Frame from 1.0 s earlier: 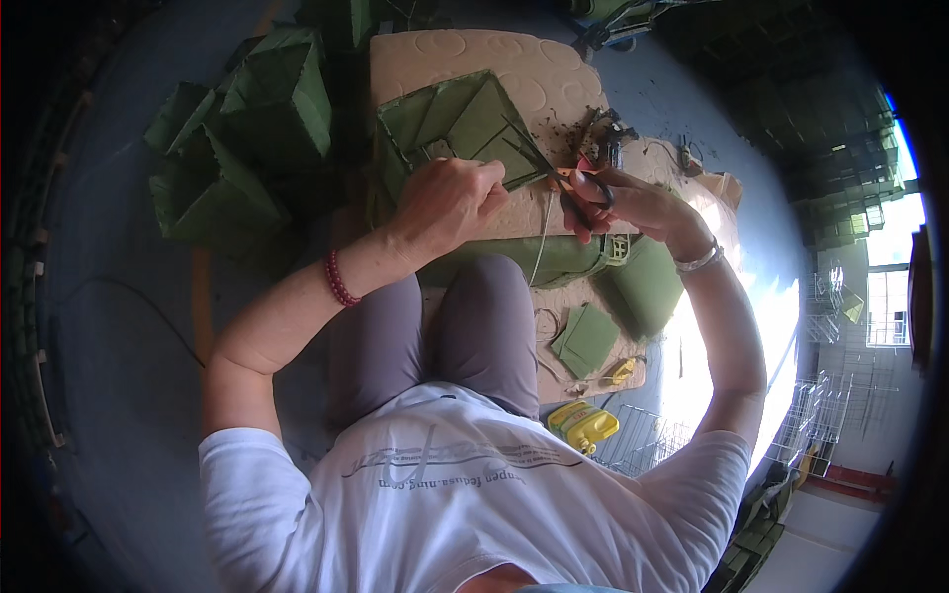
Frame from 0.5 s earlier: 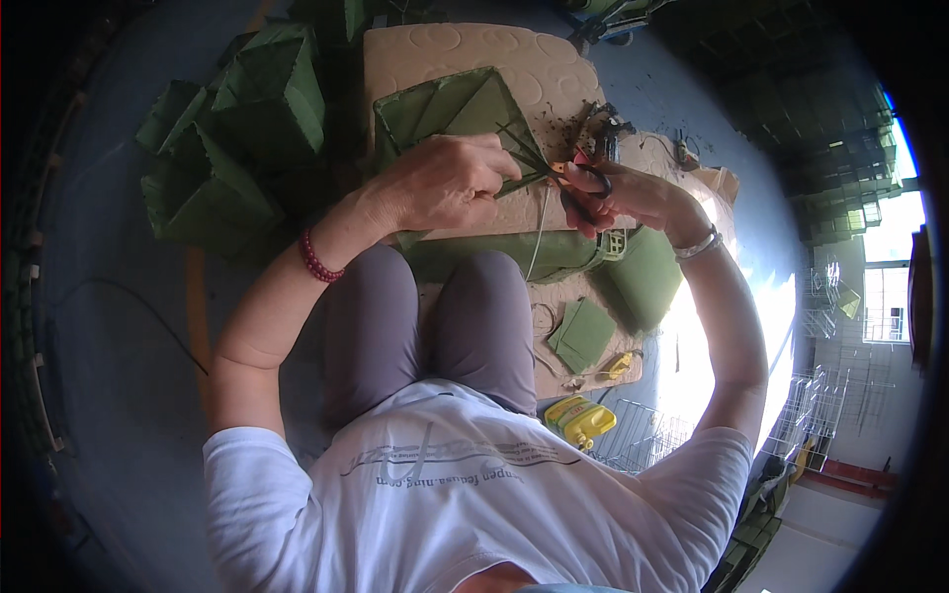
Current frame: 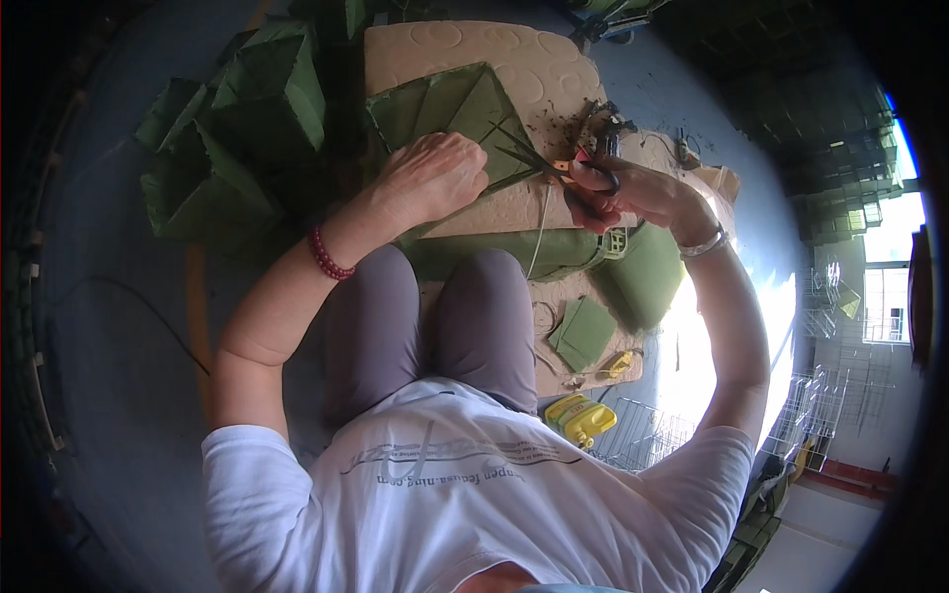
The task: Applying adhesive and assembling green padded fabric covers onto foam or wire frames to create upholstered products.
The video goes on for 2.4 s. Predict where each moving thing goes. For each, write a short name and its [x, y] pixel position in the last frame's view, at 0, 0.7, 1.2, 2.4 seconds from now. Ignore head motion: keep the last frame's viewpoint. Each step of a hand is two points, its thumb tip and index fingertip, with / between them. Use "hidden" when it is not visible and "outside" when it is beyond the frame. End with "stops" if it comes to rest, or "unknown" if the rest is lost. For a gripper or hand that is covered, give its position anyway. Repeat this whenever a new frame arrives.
green fabric-covered wire basket: [442, 125] [461, 167] [465, 171] [472, 173]
black-handled scissors: [558, 170] [625, 235] [585, 249] [575, 138]
left hand: [479, 167]/[463, 170] [501, 212]/[498, 210] [520, 210]/[513, 206] [503, 218]/[502, 222]
right hand: [575, 166]/[584, 218] [633, 243]/[681, 269] [581, 275]/[642, 264] [547, 174]/[567, 173]

